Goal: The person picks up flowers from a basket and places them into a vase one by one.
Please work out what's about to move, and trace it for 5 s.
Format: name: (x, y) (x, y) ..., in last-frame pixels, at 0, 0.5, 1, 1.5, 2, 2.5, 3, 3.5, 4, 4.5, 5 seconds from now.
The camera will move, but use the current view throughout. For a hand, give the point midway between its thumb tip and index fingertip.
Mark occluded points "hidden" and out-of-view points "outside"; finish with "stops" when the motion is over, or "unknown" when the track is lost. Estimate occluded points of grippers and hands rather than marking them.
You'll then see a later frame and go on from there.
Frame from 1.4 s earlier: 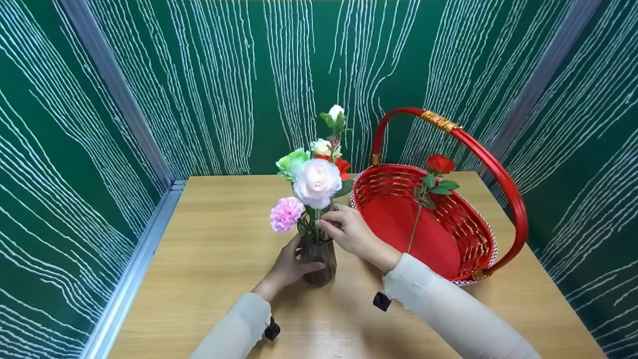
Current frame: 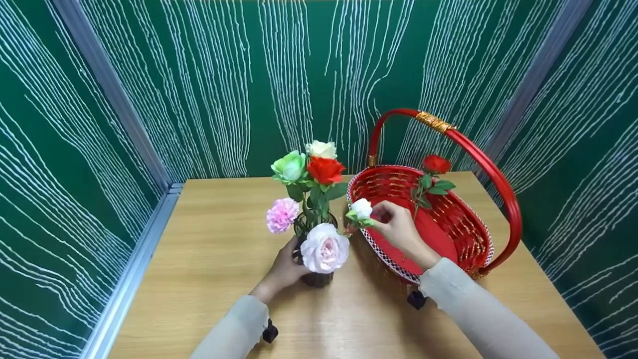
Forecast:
red rose with leafy stem: (426, 187) (426, 187) (426, 187) (426, 187) (426, 187) (426, 187) (426, 187) (426, 187) (424, 188) (424, 180) (415, 178)
right hand: (382, 216) (397, 213) (411, 210) (421, 209) (424, 208) (425, 209) (425, 212) (424, 216) (426, 213) (425, 202) (416, 200)

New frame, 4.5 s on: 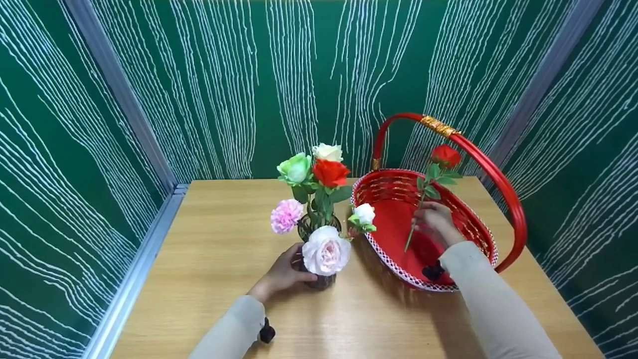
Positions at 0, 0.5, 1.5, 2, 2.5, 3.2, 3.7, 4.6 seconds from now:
red rose with leafy stem: (429, 184) (419, 182) (390, 185) (379, 181) (383, 165) (383, 150) (375, 152) (352, 174)
right hand: (429, 207) (420, 204) (394, 215) (383, 213) (379, 195) (375, 175) (366, 184) (348, 210)

